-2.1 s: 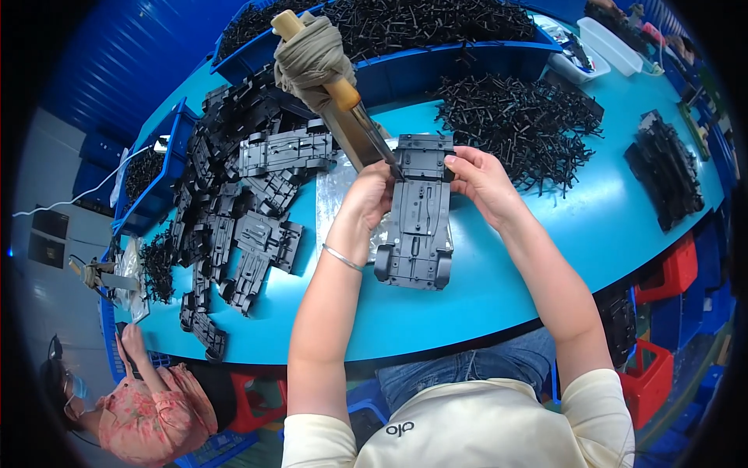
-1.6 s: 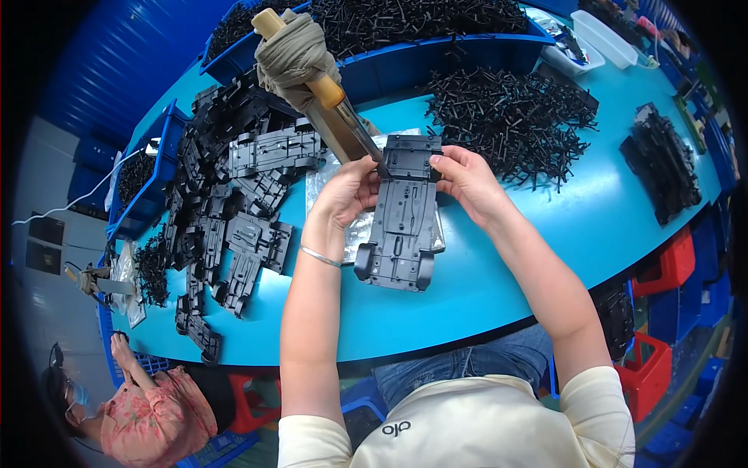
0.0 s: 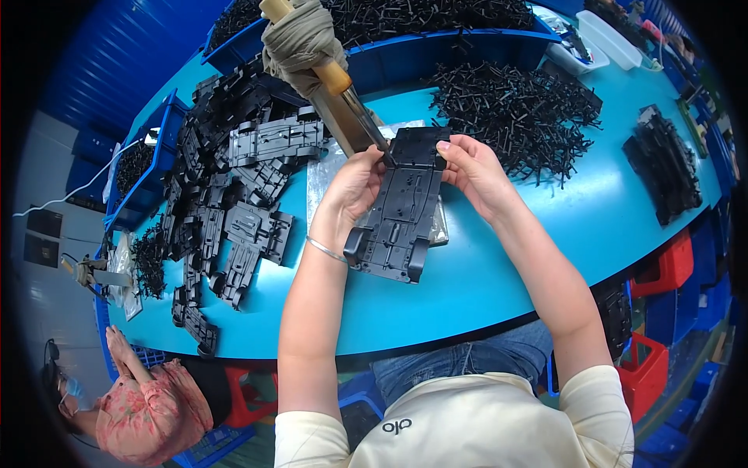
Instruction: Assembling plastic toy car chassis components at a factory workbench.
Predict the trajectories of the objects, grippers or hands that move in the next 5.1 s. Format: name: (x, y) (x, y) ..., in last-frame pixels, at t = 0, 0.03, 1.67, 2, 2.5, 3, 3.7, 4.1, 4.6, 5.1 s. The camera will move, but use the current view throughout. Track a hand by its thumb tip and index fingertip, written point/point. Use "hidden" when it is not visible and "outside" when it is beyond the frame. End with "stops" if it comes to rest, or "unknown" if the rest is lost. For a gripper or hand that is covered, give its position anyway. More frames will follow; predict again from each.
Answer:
black plastic toy car chassis: (402, 206) (402, 206) (384, 192) (385, 192) (383, 191) (382, 190) (385, 188) (381, 178) stops
left hand: (380, 146)/(390, 146) (380, 146)/(390, 146) (372, 170)/(375, 180) (371, 170)/(374, 177) (369, 169)/(372, 177) (366, 167)/(371, 176) (371, 167)/(374, 176) (362, 158)/(349, 169) stops
right hand: (441, 143)/(436, 144) (441, 143)/(437, 144) (435, 147)/(420, 152) (436, 148)/(421, 152) (435, 147)/(419, 150) (434, 148)/(419, 148) (434, 151)/(421, 147) (428, 156)/(422, 154) (424, 158)/(420, 161) (427, 150)/(420, 155)

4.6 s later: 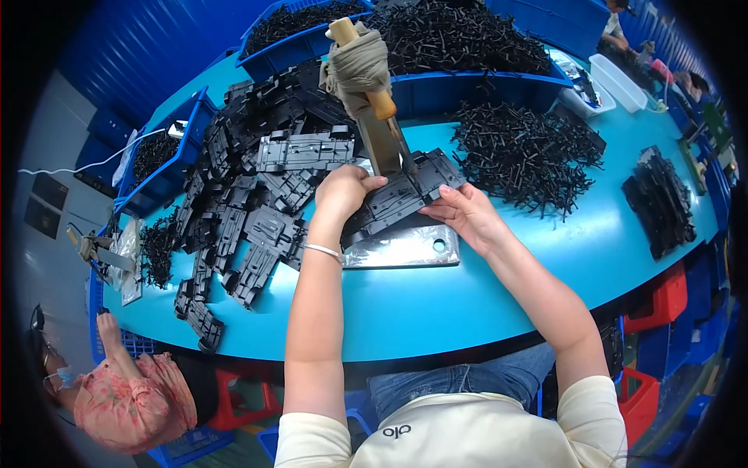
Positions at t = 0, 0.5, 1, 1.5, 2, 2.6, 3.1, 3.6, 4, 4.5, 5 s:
black plastic toy car chassis: (400, 197) (402, 197) (401, 197) (400, 197) (407, 214) (448, 294) (468, 301) (473, 304) (470, 307) (473, 305) (541, 228)
left hand: (384, 179)/(366, 188) (385, 178)/(368, 186) (385, 178)/(366, 189) (384, 180)/(365, 191) (393, 207)/(385, 210) (455, 333)/(471, 293) (473, 344)/(489, 306) (479, 354)/(492, 309) (477, 363)/(485, 312) (476, 370)/(490, 317) (498, 341)/(503, 293)

